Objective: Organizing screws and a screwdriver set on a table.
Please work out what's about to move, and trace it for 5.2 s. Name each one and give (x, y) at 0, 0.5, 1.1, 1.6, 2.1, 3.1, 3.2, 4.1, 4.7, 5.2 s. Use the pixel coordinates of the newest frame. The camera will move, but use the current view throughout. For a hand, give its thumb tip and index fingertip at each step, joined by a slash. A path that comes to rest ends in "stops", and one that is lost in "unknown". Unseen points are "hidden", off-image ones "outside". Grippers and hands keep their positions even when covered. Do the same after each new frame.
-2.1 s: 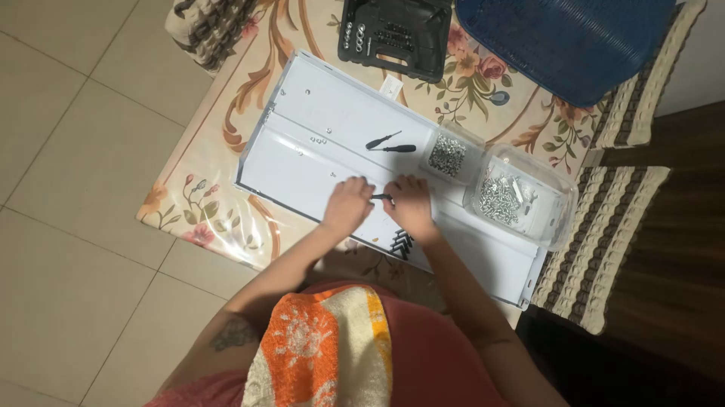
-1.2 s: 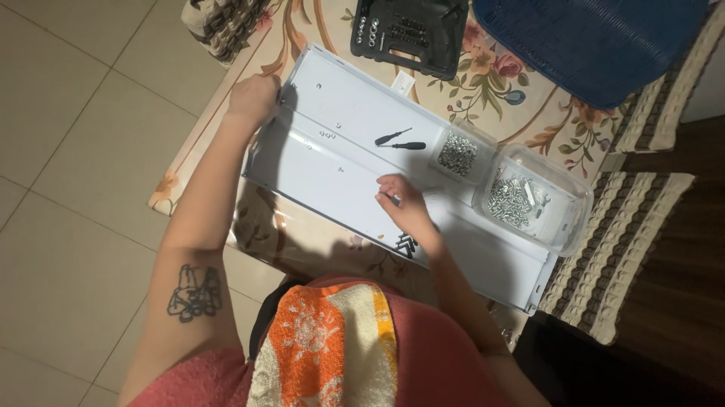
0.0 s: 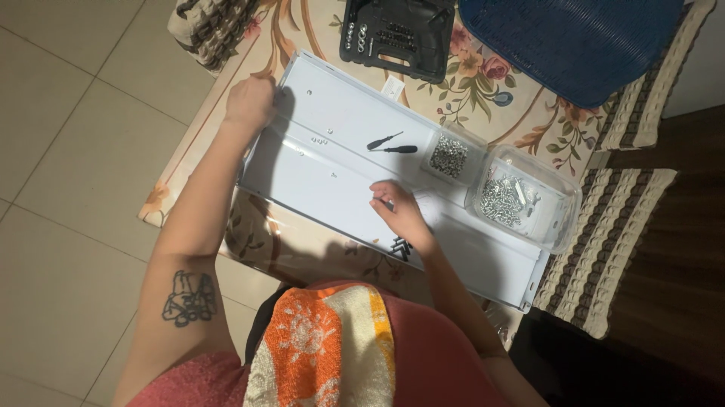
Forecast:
bunch of small silver screws and nuts: (319, 140) (319, 140) (319, 140) (319, 140) (319, 140) (319, 140) (319, 140) (319, 140) (316, 138) (390, 182)
left hand: (268, 100)/(268, 94) (265, 102)/(266, 97) (274, 95)/(274, 91) (268, 100)/(263, 99) (269, 96)/(263, 94) (265, 101)/(264, 98) (263, 104)/(262, 101) (299, 180)/(292, 162) (312, 154)/(322, 142) (384, 188)/(390, 181)
right hand: (371, 201)/(373, 188) (372, 202)/(375, 189) (370, 204)/(372, 191) (368, 204)/(370, 191) (369, 204)/(370, 192) (370, 206)/(371, 193) (370, 206)/(371, 193) (366, 208)/(367, 196) (369, 209)/(370, 197) (407, 182)/(392, 179)

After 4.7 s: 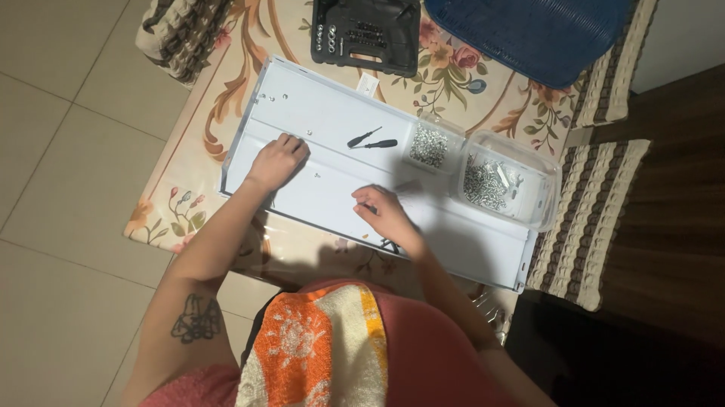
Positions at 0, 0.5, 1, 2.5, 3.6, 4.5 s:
bunch of small silver screws and nuts: (297, 142) (374, 180) (367, 185) hidden hidden hidden
small silver screw: (317, 175) (317, 175) (317, 175) (320, 160) hidden hidden
left hand: (294, 159)/(303, 145) (368, 185)/(374, 178) (369, 187)/(372, 179) (332, 170)/(332, 164) (286, 160)/(290, 154) (352, 180)/(354, 164)
right hand: (356, 208)/(355, 196) (391, 178)/(376, 177) (444, 139)/(449, 128) (432, 133)/(429, 130) (483, 159)/(498, 147) (448, 145)/(444, 134)

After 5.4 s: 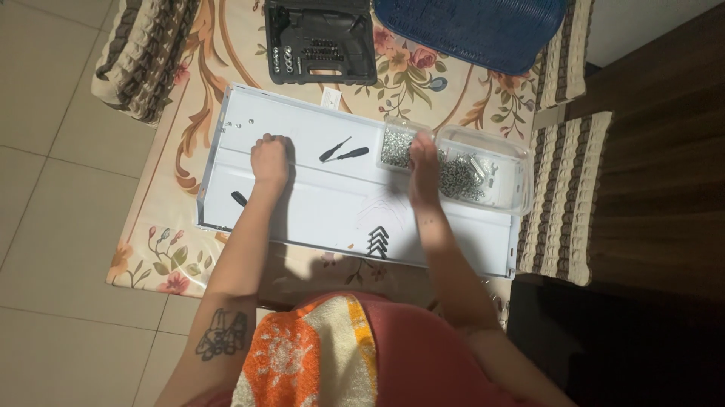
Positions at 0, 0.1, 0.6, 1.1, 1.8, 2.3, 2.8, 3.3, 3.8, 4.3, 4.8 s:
small silver nut: (250, 121) (250, 121) (259, 108) hidden hidden hidden hidden hidden hidden hidden hidden
left hand: (279, 150)/(280, 145) (284, 149)/(287, 145) (278, 123)/(279, 112) (278, 123)/(280, 118) (306, 142)/(307, 133) (246, 124)/(243, 116) (281, 133)/(286, 127) (362, 174)/(370, 153) (348, 176)/(349, 157) (363, 185)/(360, 167) (279, 143)/(279, 134)
right hand: (416, 148)/(416, 153) (405, 153)/(400, 155) (420, 136)/(408, 135) (456, 126)/(424, 112) (433, 158)/(430, 155) (463, 160)/(459, 152) (441, 164)/(437, 153) (397, 164)/(373, 155) (407, 165)/(379, 159) (418, 158)/(394, 150) (472, 161)/(474, 147)

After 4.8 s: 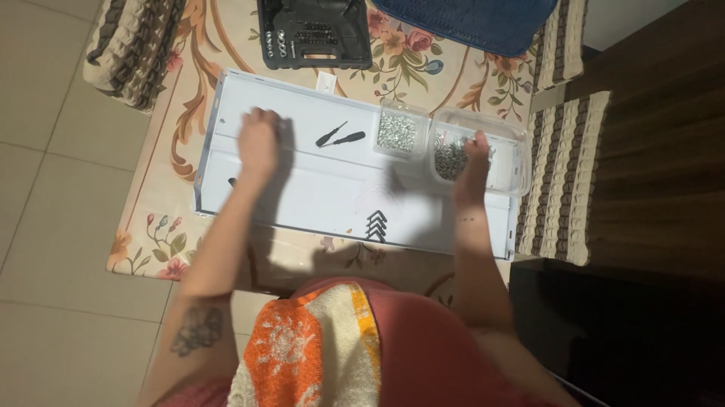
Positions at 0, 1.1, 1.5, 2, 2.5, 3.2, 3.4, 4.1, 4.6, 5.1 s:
small slim black screwdriver: (327, 136) (327, 136) (342, 127) (333, 165) (325, 196) (309, 195) stops
black-handled screwdriver: (349, 138) (349, 138) (349, 138) (348, 136) (336, 206) (333, 227) stops
white corner plate: hidden hidden hidden hidden (279, 123) (282, 130) (296, 131) (381, 183) (375, 191) hidden
left hand: (275, 129)/(274, 121) (361, 182)/(360, 168) (340, 145)/(335, 132) (332, 143)/(330, 136) (320, 195)/(320, 184) (288, 148)/(271, 126) (296, 144)/(288, 132) (374, 191)/(369, 174) (358, 192)/(368, 183) (360, 212)/(372, 191)
right hand: (470, 145)/(473, 130) (391, 162)/(377, 163) (424, 130)/(416, 127) (409, 175)/(403, 165) (384, 210)/(408, 175) (378, 220)/(398, 178) (378, 218)/(391, 193) (376, 218)/(383, 202) (375, 214)/(385, 194) (375, 209)/(375, 189)

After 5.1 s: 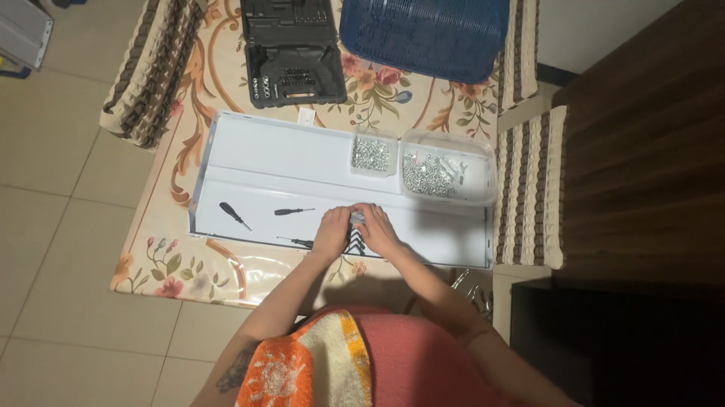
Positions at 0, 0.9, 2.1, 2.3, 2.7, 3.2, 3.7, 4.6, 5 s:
black-handled screwdriver: (232, 214) (232, 214) (232, 214) (232, 214) (232, 214) (232, 214) (232, 214) (253, 208) (317, 204)
small slim black screwdriver: (290, 211) (290, 211) (290, 211) (290, 211) (290, 211) (298, 206) (305, 201) (255, 210) (313, 200)
black-handled screwdriver: (301, 242) (301, 242) (301, 242) (301, 242) (301, 242) (301, 242) (301, 242) (320, 235) (336, 199)
stack of white corner plates: (356, 216) (353, 199) (497, 167) (489, 164) (482, 168) (483, 158) (483, 170) stops
left hand: (343, 229)/(352, 208) (344, 205)/(345, 183) (470, 189)/(479, 174) (464, 185)/(469, 176) (463, 189)/(473, 165) (347, 166)/(349, 149) (304, 204)/(301, 191) (245, 208)/(249, 201) (313, 196)/(317, 196)
right hand: (357, 225)/(355, 205) (357, 210)/(360, 192) (499, 173)/(517, 170) (493, 168)/(510, 165) (478, 176)/(509, 166) (473, 167)/(508, 145) (374, 219)/(383, 203) (326, 238)/(329, 234) (334, 201)/(336, 199)

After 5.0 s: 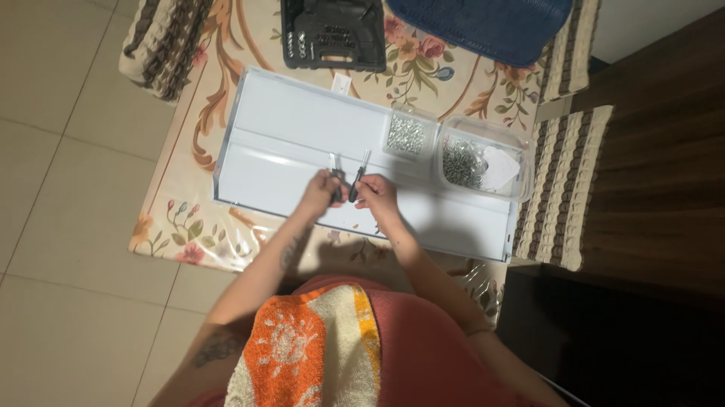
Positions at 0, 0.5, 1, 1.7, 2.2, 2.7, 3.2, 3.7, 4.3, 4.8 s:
black-handled screwdriver: (336, 183) (353, 150) (369, 42) (372, 46) stops
small slim black screwdriver: (332, 177) (351, 145) (373, 40) (377, 43) stops
black-handled screwdriver: (358, 181) (360, 149) (377, 42) (382, 46) stops
open black tool case: (333, 28) (333, 28) (333, 28) (333, 28) outside (346, 5) (332, 4) (268, 50) (233, 114) (213, 114)
left hand: (335, 175)/(338, 175) (357, 152)/(358, 148) (381, 52)/(377, 52) (376, 45)/(377, 38) (304, 26)/(288, 29) (306, 38)/(289, 42) (281, 39)/(278, 35) (198, 114)/(198, 103) (176, 191)/(176, 175) (159, 201)/(163, 195)
right hand: (357, 183)/(358, 181) (366, 173)/(365, 164) (397, 166)/(395, 159) (398, 165)/(395, 161) (413, 177)/(407, 179) (402, 196)/(397, 194) (399, 222)/(403, 213) (403, 235)/(379, 242) (399, 236)/(379, 239) (404, 240)/(388, 241)

